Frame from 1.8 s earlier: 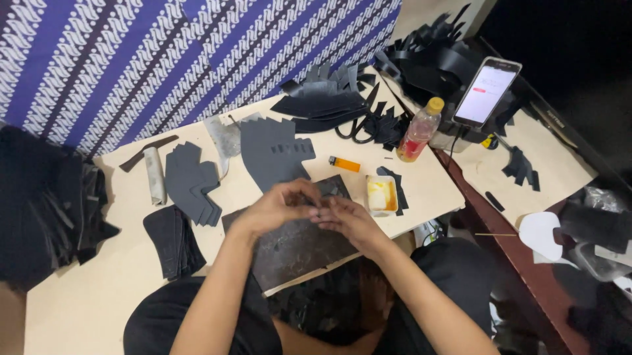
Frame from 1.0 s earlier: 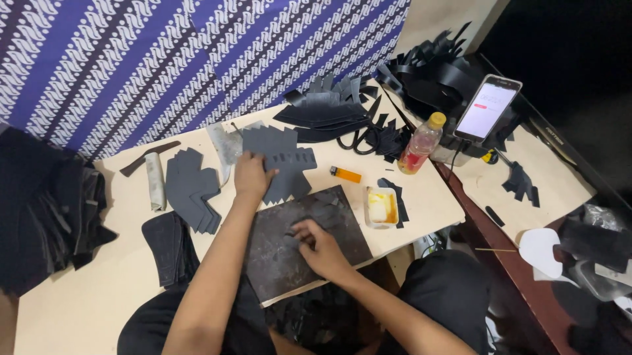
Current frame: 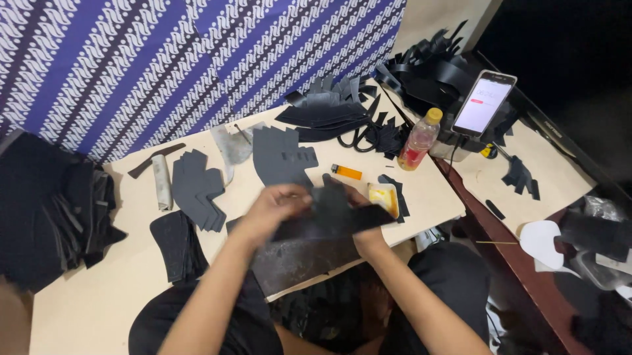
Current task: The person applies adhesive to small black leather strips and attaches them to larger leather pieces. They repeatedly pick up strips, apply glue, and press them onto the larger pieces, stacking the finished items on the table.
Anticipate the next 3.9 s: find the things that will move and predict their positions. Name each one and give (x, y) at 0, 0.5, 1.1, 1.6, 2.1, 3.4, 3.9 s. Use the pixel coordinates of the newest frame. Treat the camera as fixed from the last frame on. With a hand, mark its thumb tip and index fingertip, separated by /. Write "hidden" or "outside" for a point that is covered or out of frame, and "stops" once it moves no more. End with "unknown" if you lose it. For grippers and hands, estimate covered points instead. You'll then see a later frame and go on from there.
curved black leather piece: (334, 217) (348, 221) (337, 203) (341, 222) (338, 226) stops
small black leather strip: (311, 209) (318, 194) (318, 194) (317, 195) (316, 198) (316, 200) (320, 203)
left hand: (310, 202)/(309, 195) (328, 208)/(325, 204) (308, 199)/(306, 195) (314, 193)/(296, 170) (311, 196)/(306, 199) (314, 202)/(308, 206) (320, 215)/(310, 205)
right hand: (336, 197)/(330, 182) (338, 229)/(335, 206) (336, 235)/(338, 202) (334, 212)/(342, 212) (337, 218)/(345, 214) stops

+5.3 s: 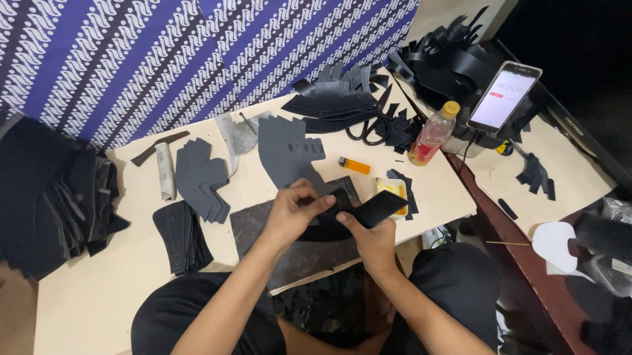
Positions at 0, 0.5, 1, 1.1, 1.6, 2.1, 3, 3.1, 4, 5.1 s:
curved black leather piece: (344, 215) (346, 211) (340, 223) (338, 223) (328, 192) (332, 98) stops
curved black leather piece: (284, 150) (284, 150) (284, 150) (284, 150) (284, 150) (284, 150) (286, 153) (281, 152) (416, 172) (407, 191)
small black leather strip: (327, 191) (327, 175) (319, 192) (318, 192) hidden hidden hidden hidden hidden hidden
small black leather strip: hidden hidden hidden hidden hidden (306, 206) (306, 206) (306, 206) (325, 186) (327, 199)
left hand: (335, 200)/(322, 212) (327, 211)/(325, 198) (329, 200)/(318, 210) (324, 201)/(315, 212) (263, 164)/(249, 169) (276, 185)/(274, 181) (277, 158)/(261, 156) (266, 155)/(259, 152) (331, 189)/(328, 184) (327, 194)/(327, 189)
right hand: (343, 215)/(352, 216) (348, 206)/(349, 213) (334, 219)/(337, 218) (332, 225)/(338, 220) (332, 202)/(336, 197) (341, 148)/(354, 141) (371, 195)/(370, 186) (372, 195)/(372, 187) (419, 180)/(421, 169) (403, 182)/(402, 177)

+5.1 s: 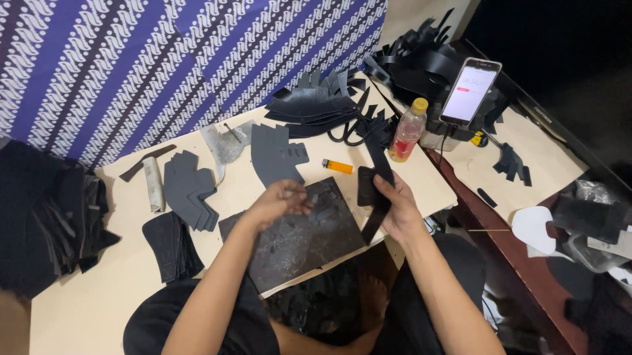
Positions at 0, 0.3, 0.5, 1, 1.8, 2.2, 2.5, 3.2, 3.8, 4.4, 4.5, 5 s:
curved black leather piece: (378, 185) (356, 216) (349, 218) (335, 225) (331, 228) (332, 226) stops
small black leather strip: (308, 201) (294, 181) (298, 192) (296, 185) (302, 189) (307, 188) stops
left hand: (306, 196)/(306, 191) (311, 188)/(309, 179) (308, 201)/(305, 196) (303, 190)/(300, 182) (310, 199)/(307, 190) (308, 197)/(305, 199) (312, 195)/(307, 200) stops
right hand: (376, 179)/(375, 173) (344, 211)/(351, 197) (334, 216)/(346, 198) (326, 218)/(335, 211) (330, 222)/(339, 215) (329, 218)/(339, 214) stops

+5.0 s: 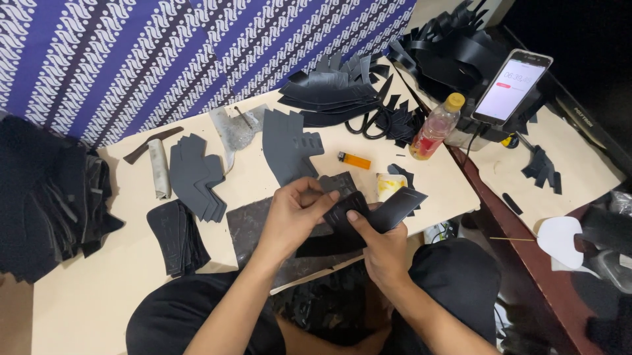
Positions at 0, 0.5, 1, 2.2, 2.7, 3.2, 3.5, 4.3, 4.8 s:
curved black leather piece: (354, 224) (356, 225) (361, 220) (350, 240) (347, 225) (344, 193) (335, 107) (337, 92) (337, 92)
small black leather strip: (329, 184) (330, 186) (343, 176) (354, 201) (347, 184) (325, 161) hidden hidden hidden
left hand: (336, 198)/(329, 201) (342, 209)/(330, 192) (343, 205)/(341, 200) (342, 219)/(341, 215) (341, 201)/(338, 199) (328, 188)/(323, 173) (318, 110)/(312, 101) (328, 210)/(319, 204) (286, 154)/(262, 150)
right hand: (351, 214)/(362, 213) (350, 213)/(361, 214) (361, 208)/(369, 211) (355, 224)/(360, 191) (360, 216)/(376, 176) (377, 197)/(386, 183) (401, 183)/(406, 173) (389, 193)/(388, 185) (385, 200)/(383, 190)

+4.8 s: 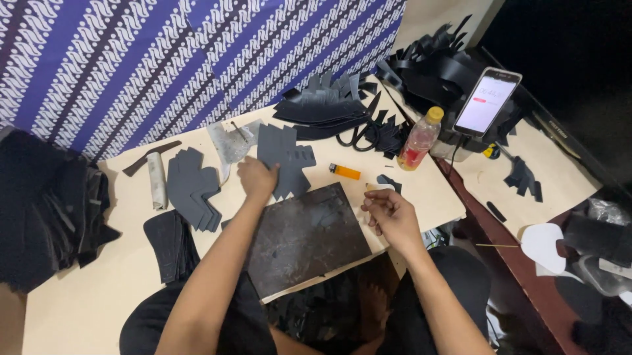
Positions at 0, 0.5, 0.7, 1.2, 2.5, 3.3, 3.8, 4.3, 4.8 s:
curved black leather piece: (280, 159) (284, 160) (284, 160) (324, 231) (374, 208) (378, 206) (363, 221) (345, 230) (339, 229)
small black leather strip: (322, 215) (322, 215) (322, 215) hidden (293, 200) (298, 182) (329, 181) (322, 188) (323, 190)
left hand: (276, 166)/(253, 162) (268, 166)/(255, 160) (269, 167)/(264, 167) (311, 196)/(317, 189) (306, 210)/(297, 208) (313, 185)/(307, 184) (334, 189)/(331, 187) (324, 202)/(323, 209) (324, 203)/(318, 219)
right hand: (368, 205)/(367, 196) (367, 206)/(364, 198) (366, 207)/(363, 200) (348, 200)/(346, 183) (362, 197)/(365, 195) (362, 198)/(366, 192) (352, 209)/(360, 201) (346, 233)/(356, 222) (343, 234)/(353, 224)

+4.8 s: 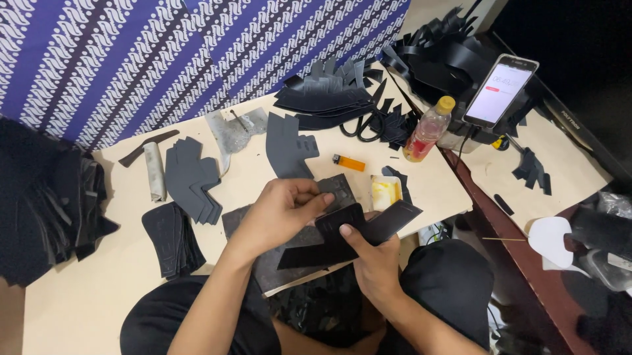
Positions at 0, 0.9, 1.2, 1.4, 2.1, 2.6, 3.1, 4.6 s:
curved black leather piece: (346, 235) (347, 233) (347, 233) (346, 233) (350, 230) (356, 227) (355, 228) (315, 93)
small black leather strip: (327, 187) (329, 189) (330, 189) (330, 191) (332, 188) (340, 184) (338, 190) hidden
left hand: (328, 200)/(321, 217) (330, 204)/(326, 218) (332, 213)/(327, 215) (331, 216)/(326, 212) (338, 202)/(333, 176) (340, 211)/(337, 212) (347, 209)/(345, 211) (299, 207)/(289, 192)
right hand: (348, 232)/(358, 221) (348, 228)/(357, 220) (348, 229)/(358, 221) (346, 230)/(357, 220) (350, 228)/(364, 218) (358, 225)/(371, 214) (353, 226)/(368, 217) (322, 151)/(337, 140)

